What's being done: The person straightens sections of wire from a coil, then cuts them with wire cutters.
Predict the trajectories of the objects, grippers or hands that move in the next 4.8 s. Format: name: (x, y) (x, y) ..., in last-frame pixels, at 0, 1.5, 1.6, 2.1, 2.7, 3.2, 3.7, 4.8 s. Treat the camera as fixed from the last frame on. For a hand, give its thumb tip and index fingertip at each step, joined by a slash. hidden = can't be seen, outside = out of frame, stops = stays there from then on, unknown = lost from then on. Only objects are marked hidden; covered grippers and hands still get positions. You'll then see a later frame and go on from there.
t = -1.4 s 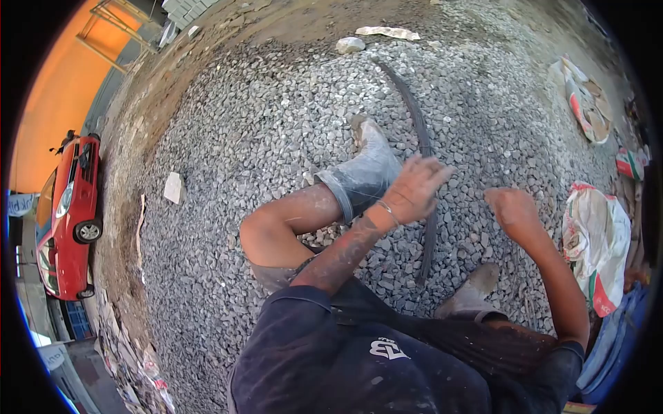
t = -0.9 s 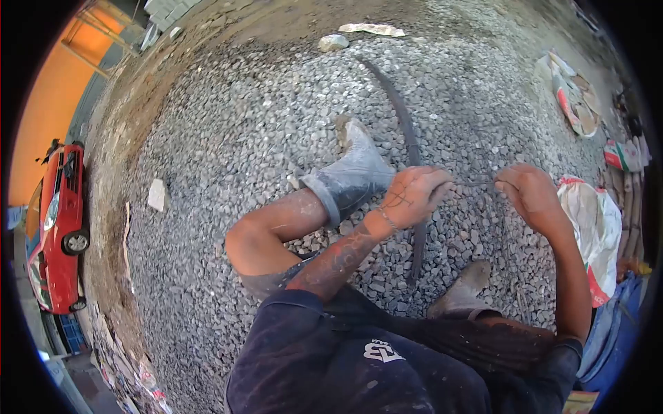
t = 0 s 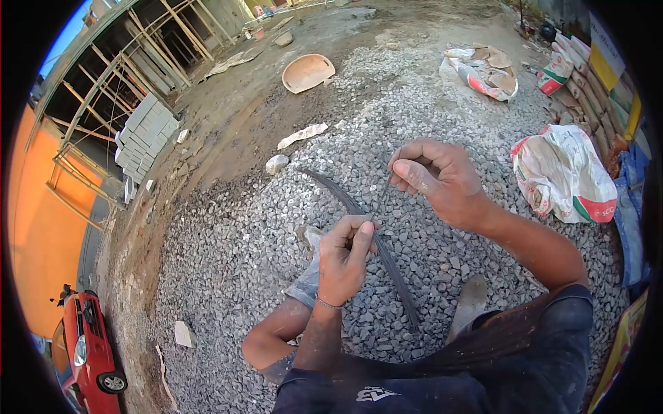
thin dark wire strand: (384, 193) (363, 199) (354, 200) (364, 198) (378, 190) (363, 206) (327, 251) (390, 238)
left hand: (368, 224)/(376, 224) (323, 218)/(318, 211) (307, 221)/(301, 217) (333, 227)/(322, 206) (365, 188)/(351, 191) (346, 191)/(341, 186) (248, 283)/(244, 283) (376, 206)/(371, 208)
right hand: (400, 167)/(390, 167) (424, 185)/(415, 183) (425, 182)/(412, 180) (420, 188)/(414, 187) (400, 211)/(400, 208) (384, 223)/(391, 224) (419, 217)/(424, 219) (404, 237)/(410, 240)

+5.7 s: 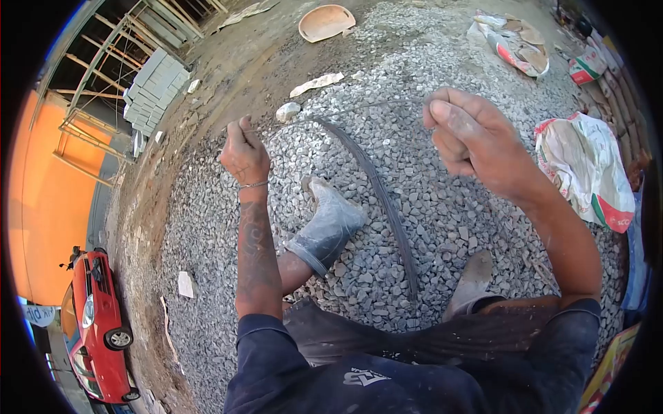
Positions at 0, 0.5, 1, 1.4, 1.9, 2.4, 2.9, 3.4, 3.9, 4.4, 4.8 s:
thin dark wire strand: (342, 111) (330, 135) (311, 177) (321, 132) (327, 147) (356, 140) (308, 158) (321, 98) (321, 141) (318, 150) (324, 152)
left hand: (247, 117)/(249, 120) (212, 130)/(212, 140) (192, 147)/(190, 155) (203, 152)/(199, 157) (201, 169)/(195, 172) (262, 151)/(258, 145) (255, 121)/(250, 123) (222, 118)/(218, 123) (213, 132)/(209, 142) (200, 159)/(196, 155) (192, 178)/(186, 171)
right hand: (421, 154)/(412, 171) (434, 171)/(435, 183) (448, 215)/(447, 213) (509, 122)/(499, 110) (506, 143)/(499, 137) (471, 146)/(466, 143) (387, 227)/(390, 231) (464, 140)/(456, 164) (486, 184)/(479, 197) (501, 182)/(491, 178) (526, 175)/(523, 173)

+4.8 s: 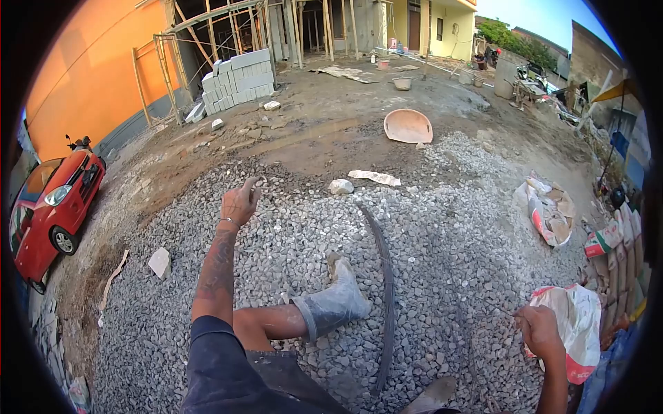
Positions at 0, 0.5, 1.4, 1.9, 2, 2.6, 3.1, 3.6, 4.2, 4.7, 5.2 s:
thin dark wire strand: (399, 248) (409, 232) (402, 248) (402, 256) (406, 260) (432, 231) (441, 200) (452, 201) (450, 228) (411, 249) (443, 210)
left hand: (258, 190)/(256, 180) (255, 202)/(250, 193) (256, 223)/(252, 224) (237, 229)/(231, 235) (234, 230)/(228, 236) (303, 204)/(298, 198) (353, 227)/(354, 213) (361, 224)/(360, 207) (391, 182)/(385, 178) (363, 179)/(359, 176) (310, 193)/(308, 182)
right hand: (522, 319)/(520, 317) (550, 262)/(544, 265) (529, 268)/(525, 273) (550, 270)/(546, 273) (552, 271)/(548, 274) (551, 251)/(544, 254) (549, 215)/(542, 218) (553, 226)/(546, 228) (498, 263)/(493, 263) (456, 306)/(454, 309) (551, 246)/(547, 248)

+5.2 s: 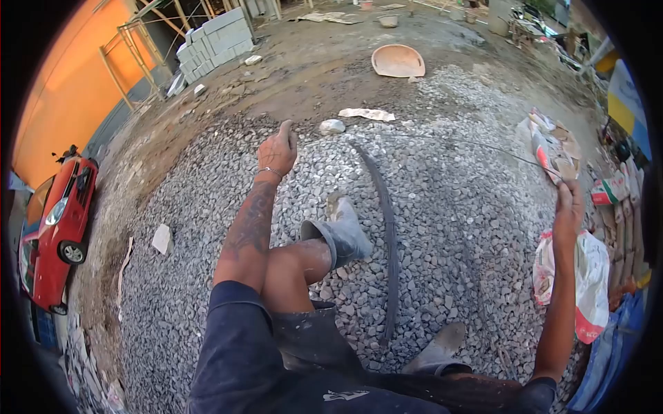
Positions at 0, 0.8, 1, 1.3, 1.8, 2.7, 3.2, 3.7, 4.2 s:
thin dark wire strand: (435, 139) (422, 179) (423, 186) (413, 190) (431, 161) (451, 136) (397, 174) (380, 184) (395, 156)
left hand: (289, 135)/(286, 125) (243, 169)/(238, 176) (234, 169)/(231, 181) (217, 170)/(218, 185) (247, 171)/(242, 177) (370, 143)/(348, 147) (334, 151)/(310, 154) (341, 144)/(325, 138) (321, 126)/(310, 138)
right hand: (562, 185)/(557, 186) (579, 200)/(575, 200) (579, 200)/(576, 203) (577, 202)/(576, 208) (571, 187)/(566, 190) (540, 172)/(535, 174) (449, 211)/(447, 213) (414, 229)/(411, 233) (465, 198)/(455, 209)

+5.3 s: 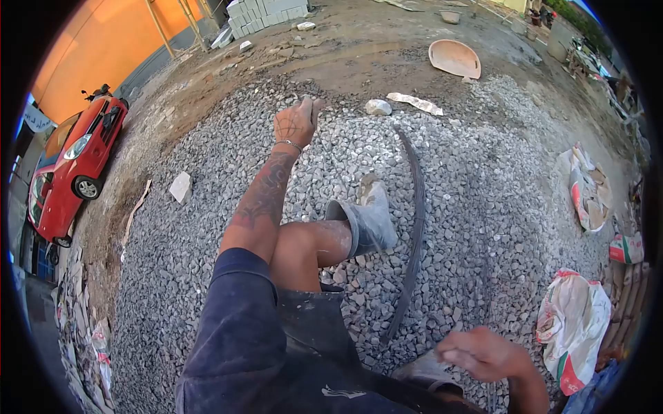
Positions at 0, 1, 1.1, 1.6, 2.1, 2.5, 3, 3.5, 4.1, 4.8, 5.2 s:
thin dark wire strand: (373, 228) (381, 273) (427, 211) (423, 190) (399, 256) (477, 172) (440, 265) (528, 192) (473, 293) hidden hidden
left hand: (321, 103)/(309, 112) (262, 132)/(257, 141) (264, 130)/(260, 139) (251, 137)/(248, 145) (235, 148)/(233, 158) (230, 150)/(227, 160) (220, 154)/(216, 164) (257, 96)/(248, 102) (313, 138)/(308, 138) (372, 249)/(366, 233) (374, 256)/(368, 240)
right hand: (461, 343)/(457, 339) (548, 383)/(539, 382) (604, 297)/(596, 303) (588, 271)/(582, 277) (551, 330)/(549, 328) (634, 294)/(632, 297) (594, 353)/(588, 360) (585, 330)/(579, 335) (490, 390)/(496, 392) (407, 281)/(414, 282) (413, 280)/(416, 283)

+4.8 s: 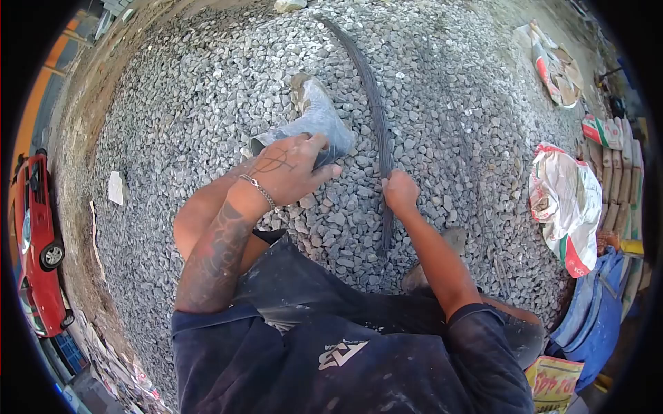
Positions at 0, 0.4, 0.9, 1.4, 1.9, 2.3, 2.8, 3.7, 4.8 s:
thin dark wire strand: hidden hidden hidden hidden (387, 132) (386, 131) (414, 124) (503, 209) (424, 115)
left hand: (335, 170)/(320, 149) (340, 178)/(325, 156) (338, 178)/(322, 158) (337, 179)/(321, 160) (339, 180)/(323, 162) (339, 179)/(321, 162) (366, 209)/(362, 190) (391, 216)/(395, 193) (346, 104)/(348, 94)
right hand: (384, 181)/(392, 181) (390, 179)/(395, 180) (397, 176)/(394, 181) (399, 180)/(396, 183) (402, 181)/(399, 183) (403, 179)/(399, 184) (429, 144)/(424, 151) (604, 278)/(603, 279) (493, 139)/(485, 133)

